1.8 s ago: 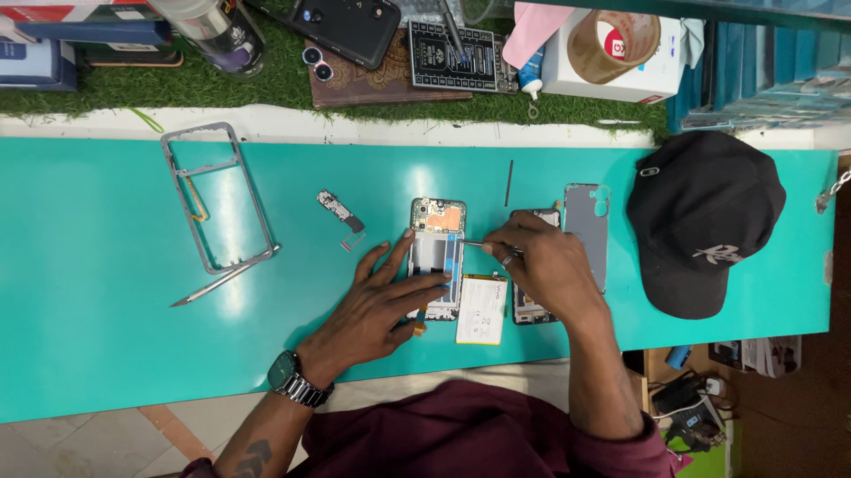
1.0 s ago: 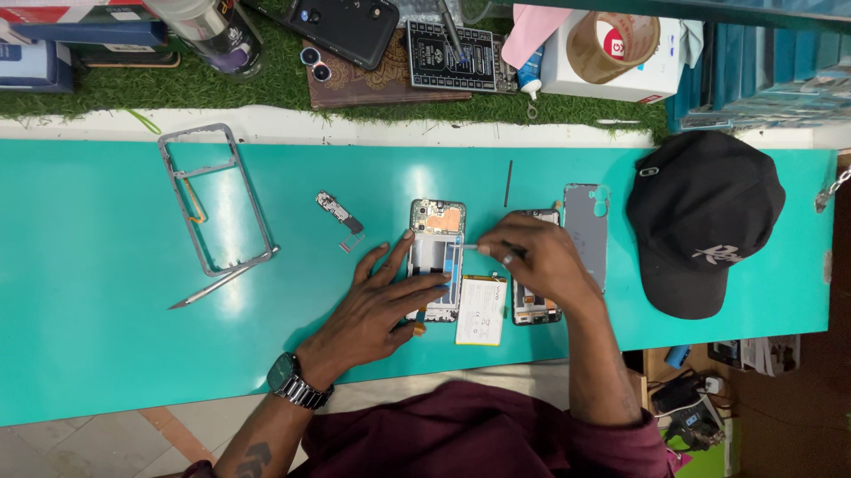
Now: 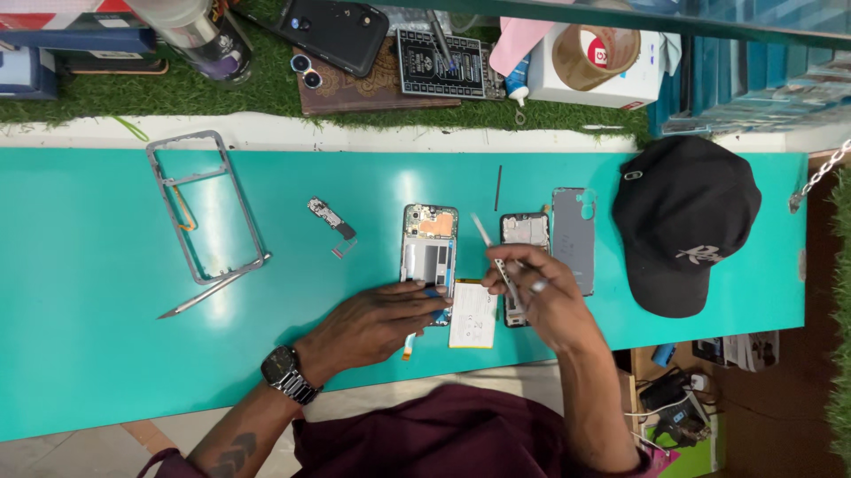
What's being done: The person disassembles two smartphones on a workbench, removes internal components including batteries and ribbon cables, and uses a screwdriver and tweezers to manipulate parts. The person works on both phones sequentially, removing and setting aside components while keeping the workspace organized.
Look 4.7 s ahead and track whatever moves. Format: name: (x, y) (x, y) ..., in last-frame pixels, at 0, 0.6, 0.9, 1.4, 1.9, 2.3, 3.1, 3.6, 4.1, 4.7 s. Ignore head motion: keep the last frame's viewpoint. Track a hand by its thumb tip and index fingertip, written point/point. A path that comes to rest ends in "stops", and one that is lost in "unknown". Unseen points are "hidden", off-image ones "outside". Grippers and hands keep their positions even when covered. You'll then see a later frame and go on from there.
metal tweezers: (496, 258) (507, 254) (504, 251) (505, 244) (544, 285) (504, 259) (479, 264) (487, 261) (454, 203) (451, 201)
branched blue protective film: (443, 292) (442, 291) (442, 291) (443, 290) (442, 295) (449, 303) (437, 285) (435, 276) (453, 303) (447, 333)
left hand: (418, 335)/(426, 325) (420, 333)/(426, 324) (421, 334)/(426, 325) (422, 333)/(425, 325) (421, 335)/(420, 331) (422, 351)/(436, 311) (421, 353)/(441, 293) (425, 345)/(441, 280) (422, 306)/(442, 281) (397, 324)/(410, 305)
right hand: (508, 263)/(488, 253) (494, 257)/(488, 246) (490, 255)/(485, 249) (496, 243)/(485, 240) (543, 283)/(531, 284) (496, 261)/(482, 259) (476, 266)/(461, 259) (489, 263)/(476, 255) (427, 229)/(444, 209) (419, 229)/(445, 207)

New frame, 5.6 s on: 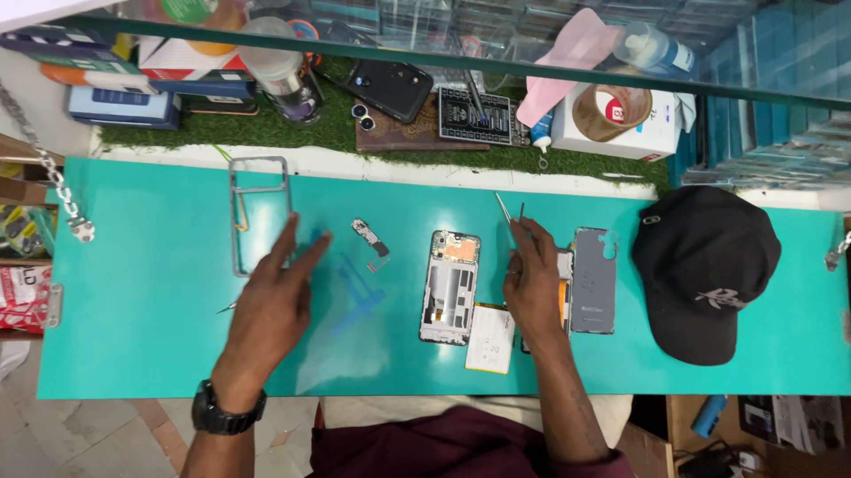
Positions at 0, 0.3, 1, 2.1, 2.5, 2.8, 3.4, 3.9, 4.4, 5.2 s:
metal tweezers: (507, 214) (517, 231) stops
short orange ribbon cable: (439, 313) (439, 313) (442, 317) (446, 350) (445, 352) (443, 352) (443, 353) (443, 345) (434, 332) (448, 309)
left hand: (302, 284)/(326, 238) (410, 348)/(398, 285) (432, 334)/(431, 285) (434, 347)/(443, 333) (437, 352)/(438, 340) (438, 352)/(438, 342) (437, 355)/(437, 347) (438, 335)/(440, 325) (431, 341)/(432, 323) (437, 346)/(440, 329)
right hand: (516, 272)/(511, 226) (489, 380)/(507, 303) (449, 327)/(451, 301) (449, 370)/(444, 359) (446, 365)/(453, 346) (444, 368)/(451, 365) (453, 375)/(454, 368) (518, 320)/(510, 291) (452, 290)/(454, 281) (468, 284)/(455, 271)

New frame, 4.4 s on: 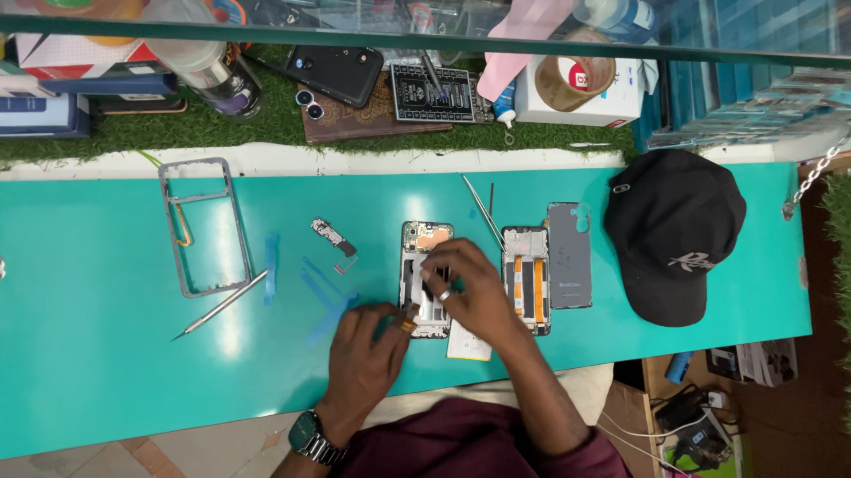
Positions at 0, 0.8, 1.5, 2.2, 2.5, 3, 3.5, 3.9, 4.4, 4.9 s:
short orange ribbon cable: (410, 320) (421, 295) (424, 280) (424, 280) (423, 279) (424, 277) (430, 282) (430, 278) (433, 280) (432, 271)
left hand: (407, 329)/(406, 312) (414, 333)/(415, 316) (403, 336)/(418, 308) (403, 336)/(419, 310) (405, 336)/(419, 310) (405, 333)/(419, 309) (415, 343)/(429, 314) (417, 341)/(431, 312) stops
right hand: (424, 276)/(425, 266) (439, 267)/(424, 256) (430, 261)/(423, 251) (432, 260)/(424, 253) (430, 259)/(423, 252) (426, 257)/(423, 244) (442, 301)/(428, 268) (447, 256)/(447, 246) (437, 256)/(445, 254) (446, 248)/(441, 239)

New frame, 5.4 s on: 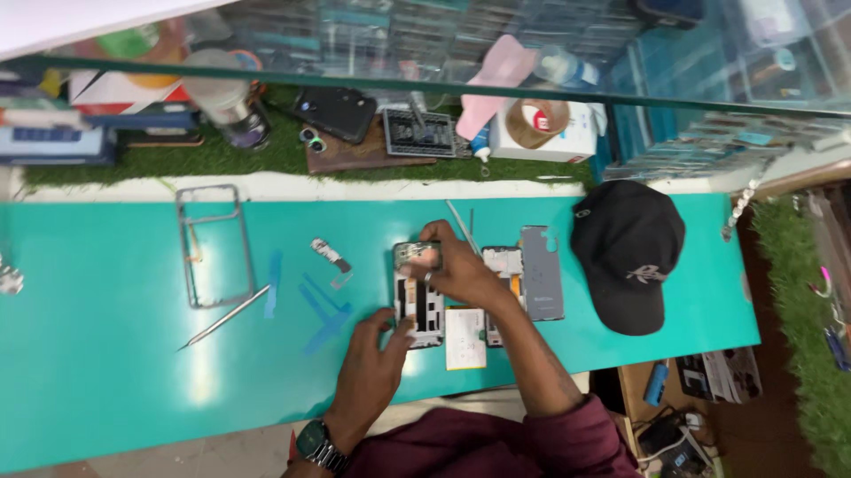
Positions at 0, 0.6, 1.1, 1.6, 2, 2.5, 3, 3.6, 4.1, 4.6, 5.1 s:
phone chassis with copper-shielded motherboard: (419, 295) (434, 344) (466, 363) (474, 363) (474, 372) (480, 385) (461, 377) (477, 368) (418, 335) (426, 350) (431, 360)
short orange ribbon cable: (411, 292) hidden hidden hidden hidden hidden hidden hidden hidden hidden (418, 367)
left hand: (411, 344)/(403, 316) (424, 349)/(415, 306) (457, 380)/(447, 325) (465, 381)/(453, 324) (462, 390)/(455, 329) (457, 397)/(458, 344) (431, 371)/(434, 322) (454, 373)/(457, 331) (428, 332)/(436, 299) (417, 331)/(418, 290) (426, 338)/(424, 325)
right hand: (405, 266)/(422, 238) (440, 324)/(455, 285) (477, 353)/(496, 307) (482, 354)/(502, 307) (484, 365)/(509, 319) (490, 380)/(527, 336) (476, 374)/(510, 327) (480, 365)/(516, 316) (453, 350)/(461, 302) (455, 351)/(482, 280) (459, 366)/(481, 301)

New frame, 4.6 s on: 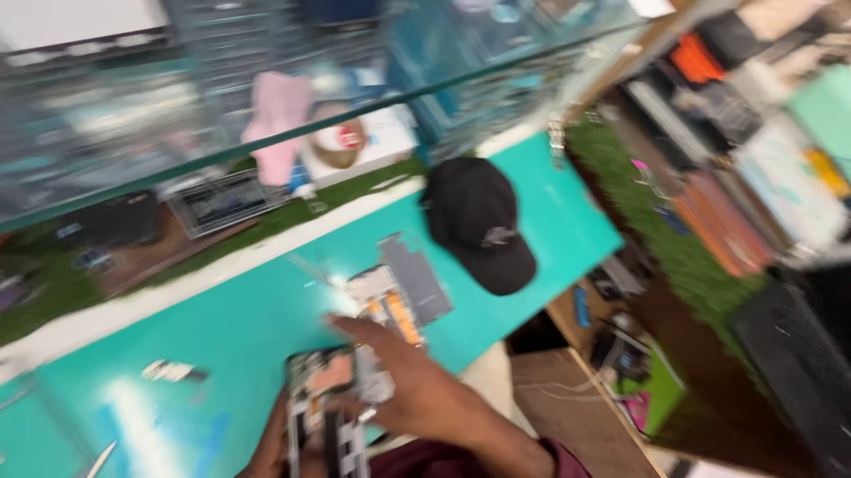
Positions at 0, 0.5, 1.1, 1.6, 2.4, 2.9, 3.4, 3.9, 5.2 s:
phone chassis with copper-shielded motherboard: (326, 412) (332, 420) (330, 411) (287, 379) (305, 375) (311, 377) (330, 381) (326, 413) (286, 372)
white phone battery: (338, 365) (338, 365) (338, 365) (358, 376) (294, 395) (293, 396) (314, 398) (301, 437) (330, 362)
short orange ribbon cable: hidden (322, 435) (318, 422) (278, 383) hidden hidden hidden hidden (270, 364)
left hand: (324, 390)/(306, 350) (320, 400)/(315, 387) (312, 394)/(309, 380) (282, 386)/(236, 360) (325, 449)/(280, 390) (335, 447)/(292, 393) (340, 441)/(300, 398) (314, 410)/(324, 398) (275, 376)/(249, 355)
right hand: (340, 406)/(334, 326) (366, 408)/(363, 335) (370, 393)/(368, 324) (363, 400)/(397, 350) (338, 393)/(327, 353) (331, 403)/(322, 372) (334, 386)/(341, 380) (343, 417)/(333, 367) (368, 356)/(371, 331)

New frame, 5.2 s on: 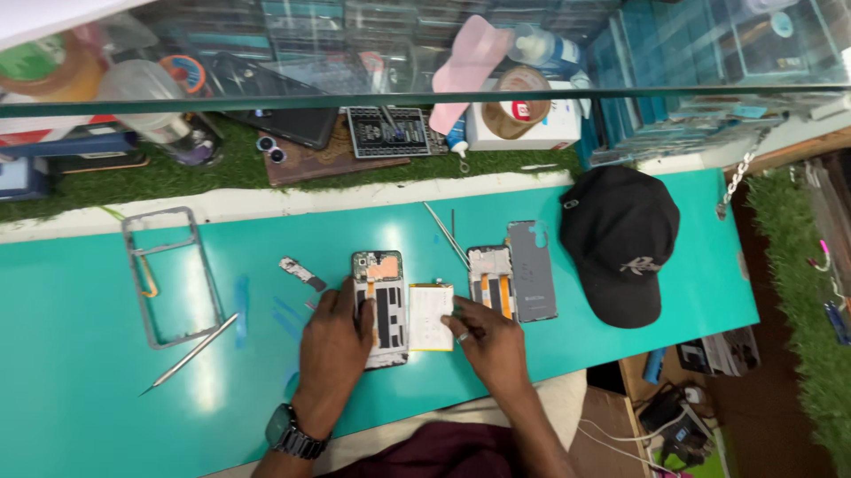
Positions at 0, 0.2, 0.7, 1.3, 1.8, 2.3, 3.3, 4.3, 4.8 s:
long orange ribbon cable: (505, 295) (505, 295) (500, 306) (521, 332) (519, 355) (525, 343) (525, 343) (497, 323) (487, 315)
left hand: (368, 306)/(351, 278) (365, 304)/(346, 281) (473, 355)/(476, 329) (473, 358)/(475, 333) (476, 358)/(477, 333) (472, 359)/(478, 334) (476, 360)/(478, 335) (459, 360)/(467, 329) (464, 358)/(468, 321)
right hand: (450, 323)/(460, 302) (508, 343)/(516, 322) (502, 291)/(497, 271) (506, 337)/(494, 329) (514, 342)/(502, 328) (530, 282)/(506, 265) (542, 339)/(547, 315) (470, 359)/(469, 349) (466, 360)/(467, 351)

